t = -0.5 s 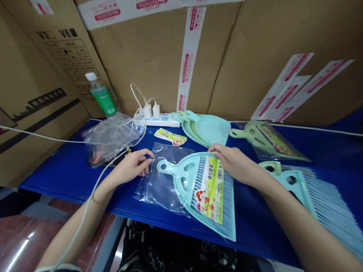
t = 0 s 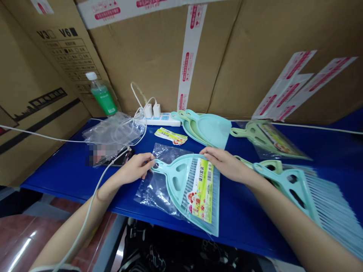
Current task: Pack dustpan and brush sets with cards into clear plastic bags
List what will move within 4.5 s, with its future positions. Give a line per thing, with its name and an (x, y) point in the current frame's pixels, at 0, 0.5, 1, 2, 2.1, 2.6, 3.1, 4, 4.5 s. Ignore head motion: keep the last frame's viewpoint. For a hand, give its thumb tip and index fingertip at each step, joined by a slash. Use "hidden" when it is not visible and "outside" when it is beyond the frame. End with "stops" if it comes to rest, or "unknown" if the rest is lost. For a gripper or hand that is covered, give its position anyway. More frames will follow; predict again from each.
light blue dustpan and brush set with card: (192, 187) (187, 184) (187, 174) (184, 171) (184, 172) (186, 172) (186, 163) (184, 155) (186, 160)
clear plastic bag: (161, 185) (162, 184) (168, 180) (170, 176) (171, 177) (176, 178) (177, 170) (178, 162) (182, 166)
left hand: (158, 162)/(154, 167) (156, 156)/(152, 160) (155, 153)/(150, 158) (150, 153)/(149, 157) (150, 153)/(149, 157) (153, 152)/(149, 158) stops
right hand: (203, 153)/(201, 159) (201, 146)/(192, 154) (214, 135)/(185, 148) (196, 166)/(192, 149) (196, 166)/(191, 153) (199, 172)/(190, 160) (202, 183)/(188, 164) (197, 173)/(190, 152) (197, 157)/(195, 146)

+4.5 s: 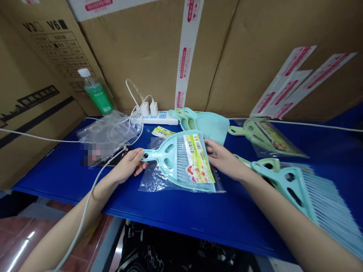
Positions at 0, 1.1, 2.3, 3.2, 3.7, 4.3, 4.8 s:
light blue dustpan and brush set with card: (183, 160) (182, 168) (180, 170) (178, 172) (176, 172) stops
clear plastic bag: (179, 166) (180, 172) (181, 174) (181, 176) stops
left hand: (150, 151)/(145, 160) (150, 154)/(145, 162) (148, 153)/(144, 163) (147, 154)/(147, 159) (141, 152)/(142, 158) (140, 152)/(143, 152) (166, 195)/(169, 187)
right hand: (195, 157)/(192, 145) (203, 150)/(206, 149) (205, 151)/(203, 149) (204, 159)/(195, 147) (206, 163)/(197, 148) (204, 163)/(197, 149) (214, 159)/(207, 153)

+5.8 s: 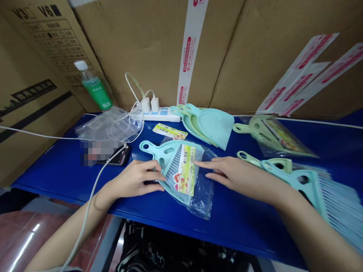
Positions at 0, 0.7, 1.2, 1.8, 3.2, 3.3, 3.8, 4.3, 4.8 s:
left hand: (165, 189)/(166, 182) (167, 189)/(165, 181) (167, 189)/(165, 181) (161, 181)/(165, 186) (150, 161)/(154, 169) (150, 161)/(155, 169) (149, 162)/(154, 168) (152, 163)/(160, 164) (152, 163)/(161, 164)
right hand: (206, 172)/(190, 163) (190, 174)/(185, 158) (189, 176)/(188, 160) (214, 155)/(204, 150) (223, 177)/(210, 171) (224, 179)/(210, 172) (221, 173)/(213, 177) (206, 169)/(201, 147) (209, 183)/(202, 148)

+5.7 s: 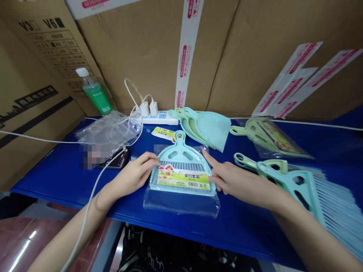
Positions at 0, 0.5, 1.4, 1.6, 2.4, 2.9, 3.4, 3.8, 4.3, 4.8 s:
clear plastic bag: (181, 178) (182, 178) (182, 179) (183, 179) (183, 177) (182, 171) (182, 169) stops
left hand: (152, 166)/(161, 167) (153, 170)/(161, 174) (157, 186)/(163, 190) (159, 213)/(163, 194) (160, 200)/(158, 196) (160, 184)/(155, 191) (160, 180)/(154, 188) (159, 177)/(153, 184) (156, 174)/(157, 176) (156, 172)/(162, 178)
right hand: (207, 174)/(201, 149) (210, 180)/(200, 149) (210, 187)/(195, 151) (209, 188)/(194, 152) (210, 191)/(194, 154) (203, 183)/(209, 195) (204, 184)/(210, 193) (208, 178)/(205, 181) (210, 178)/(204, 182) (208, 178)/(203, 180)

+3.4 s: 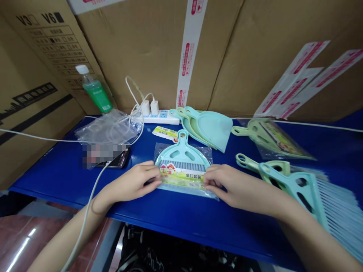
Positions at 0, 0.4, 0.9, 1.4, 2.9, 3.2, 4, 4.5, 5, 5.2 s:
left hand: (162, 181)/(155, 188) (160, 177)/(154, 185) (157, 174)/(158, 176) (157, 172)/(163, 178) (167, 177)/(180, 175) (167, 178)/(180, 176) (150, 168)/(168, 175) (148, 167)/(156, 174) (158, 168)/(156, 174) (156, 168)/(158, 171)
right hand: (206, 184)/(212, 194) (210, 179)/(207, 182) (211, 179)/(206, 183) (210, 178)/(204, 180) (197, 182)/(188, 183) (195, 185)/(184, 183) (209, 183)/(199, 187) (215, 179)/(212, 185) (212, 176)/(212, 182) (214, 176)/(211, 179)

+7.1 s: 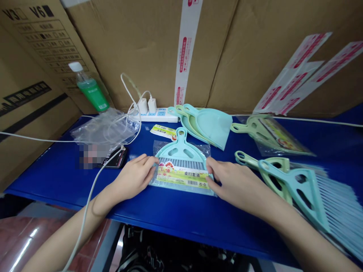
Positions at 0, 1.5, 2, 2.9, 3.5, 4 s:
left hand: (154, 166)/(158, 166) (153, 167)/(157, 168) (160, 176)/(165, 176) (162, 174)/(173, 171) (159, 174)/(177, 175) (152, 170)/(169, 176)
right hand: (211, 174)/(211, 178) (213, 175)/(207, 175) (192, 181)/(185, 184) (192, 176)/(192, 180) (192, 180)/(182, 182) unknown

